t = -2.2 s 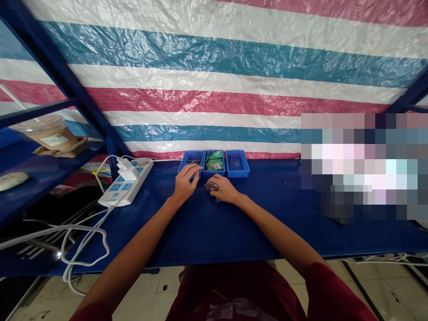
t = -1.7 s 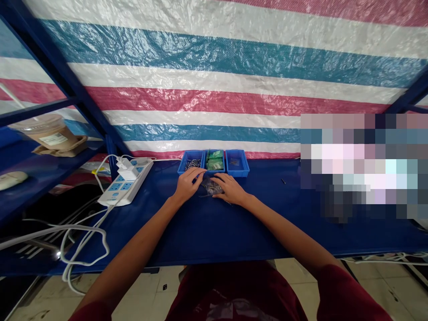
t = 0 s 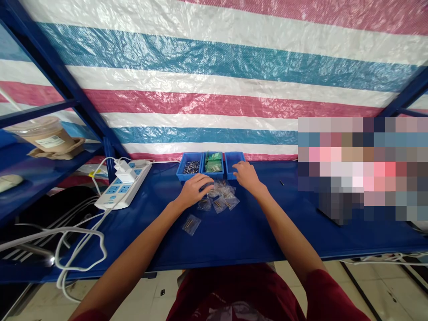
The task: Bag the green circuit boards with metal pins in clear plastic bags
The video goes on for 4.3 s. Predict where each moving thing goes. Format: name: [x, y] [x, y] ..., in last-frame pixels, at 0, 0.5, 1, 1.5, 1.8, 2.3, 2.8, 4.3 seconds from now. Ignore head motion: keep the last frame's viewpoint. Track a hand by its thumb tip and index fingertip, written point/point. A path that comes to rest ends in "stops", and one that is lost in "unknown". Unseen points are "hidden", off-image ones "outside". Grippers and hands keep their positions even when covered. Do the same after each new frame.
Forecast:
single small clear bag: [191, 225] [191, 225] [197, 212] [199, 208] hidden hidden hidden hidden
left hand: [213, 186]/[215, 184] [212, 191]/[215, 184] [205, 204]/[199, 201] [207, 210]/[215, 187] [210, 201]/[214, 187] [214, 167]/[216, 156] [212, 173]/[222, 158] [215, 163]/[218, 150]
right hand: [236, 173]/[232, 169] [229, 173]/[225, 170] [223, 192]/[221, 186] [215, 209]/[220, 185] [215, 204]/[220, 184] [223, 177]/[221, 171] [222, 181]/[218, 171] [224, 181]/[218, 172]

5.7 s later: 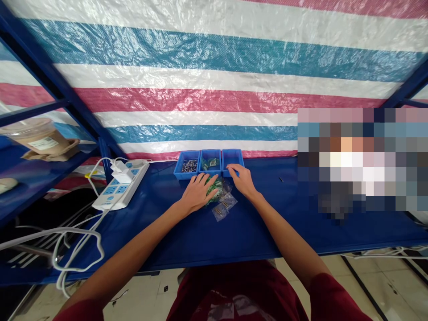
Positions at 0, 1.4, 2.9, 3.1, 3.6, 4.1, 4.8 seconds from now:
bunch of small clear plastic bags: [224, 202] [225, 189] [230, 201] stops
large bunch of green bags: [214, 191] [212, 198] [209, 200] [209, 200] [209, 200] [209, 200] [211, 206]
small bunch of green bags: [210, 164] [210, 164] [211, 164] [211, 163] [213, 161] [222, 177] [223, 191]
left hand: [216, 189]/[218, 175] [207, 210]/[212, 188] [206, 166]/[216, 163] [206, 165]/[213, 162] [208, 161]/[211, 160] [222, 176]/[224, 175] [222, 195]/[227, 182]
right hand: [230, 169]/[225, 170] [223, 212]/[225, 199] [224, 179]/[222, 182] [225, 178]/[223, 182] [228, 177]/[225, 181] [247, 164]/[243, 165] [244, 166]/[239, 168]

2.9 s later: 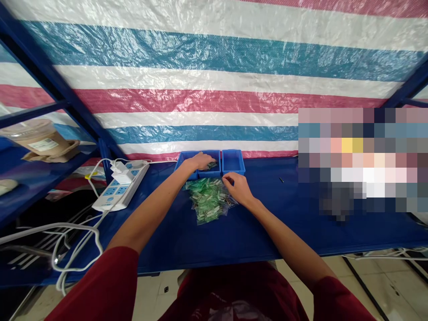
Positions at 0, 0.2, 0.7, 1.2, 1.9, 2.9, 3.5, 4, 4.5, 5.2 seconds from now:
large bunch of green bags: [208, 200] [208, 200] [208, 200] [208, 200] [211, 207] [214, 212] stops
small bunch of green bags: [211, 165] [211, 164] [213, 162] [221, 177] [223, 192] [226, 198] hidden hidden hidden hidden
blue plastic bin: [185, 160] [185, 160] [185, 160] [185, 160] [185, 160] [186, 163] [206, 165] [214, 170] [210, 177] [210, 177]
loose metal pins: [189, 167] [189, 167] [189, 167] [189, 167] [189, 167] [188, 165] [209, 166] [216, 171] [215, 184] [221, 189]
left hand: [206, 167]/[216, 164] [206, 165]/[213, 162] [208, 162]/[211, 160] [221, 177]/[224, 175] [222, 196]/[227, 183] [185, 175]/[187, 175] [212, 178]/[216, 174] [217, 197]/[225, 189] [224, 207]/[233, 193] [222, 203]/[230, 191]
right hand: [224, 180]/[222, 183] [225, 179]/[223, 183] [227, 178]/[225, 182] [247, 165]/[243, 166] [244, 167]/[239, 168] [238, 172]/[234, 173] [221, 167]/[216, 169] [231, 169]/[225, 163] [229, 180]/[222, 170] [230, 184]/[223, 172]

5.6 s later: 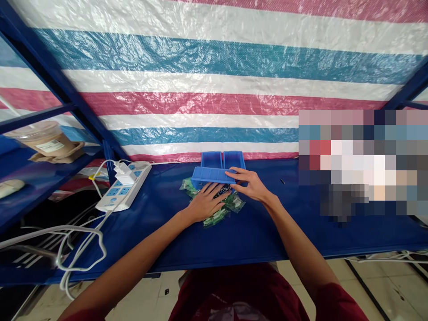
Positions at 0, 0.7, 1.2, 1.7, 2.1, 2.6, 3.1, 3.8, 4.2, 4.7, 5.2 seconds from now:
blue plastic bin: [213, 177] [214, 178] [215, 177] [218, 174] [220, 168] [201, 157] [185, 165] [190, 166] [192, 166] stops
left hand: [223, 204]/[231, 192] [223, 204]/[232, 193] [223, 205]/[232, 194] [222, 205]/[232, 195] [215, 195]/[223, 189] [191, 168]/[195, 168] [178, 169]/[181, 165] [183, 175]/[187, 174] [187, 177]/[190, 176] [203, 174]/[205, 169] [204, 181]/[206, 170]
right hand: [232, 185]/[225, 174] [233, 185]/[226, 174] [234, 185]/[227, 173] [236, 183]/[229, 171] [236, 175]/[234, 163] [236, 159]/[228, 159] [192, 199]/[190, 195] [202, 187]/[199, 183] [234, 172]/[237, 163] [230, 172]/[234, 166] [231, 175]/[233, 167]

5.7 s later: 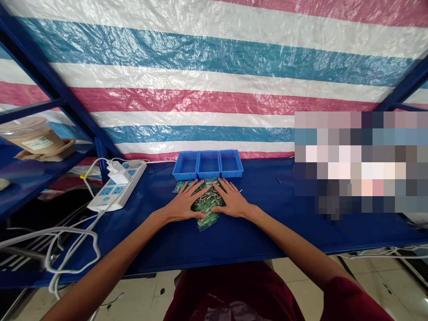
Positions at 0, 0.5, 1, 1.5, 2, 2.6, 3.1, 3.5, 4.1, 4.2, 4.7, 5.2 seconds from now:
right hand: [211, 210]/[212, 184] [219, 202]/[226, 183] [209, 206]/[214, 182] [209, 203]/[215, 179] [209, 201]/[216, 181] [211, 200]/[216, 179] [216, 191]/[216, 182] [213, 182]/[214, 181] [214, 188]/[215, 189] [215, 187]/[215, 189] [216, 177]/[214, 180] [214, 178]/[212, 181]

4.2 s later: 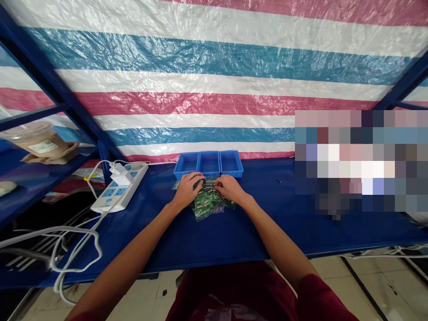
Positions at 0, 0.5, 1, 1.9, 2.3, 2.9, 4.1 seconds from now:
right hand: [215, 187]/[216, 189] [216, 177]/[215, 180] [214, 178]/[212, 181] stops

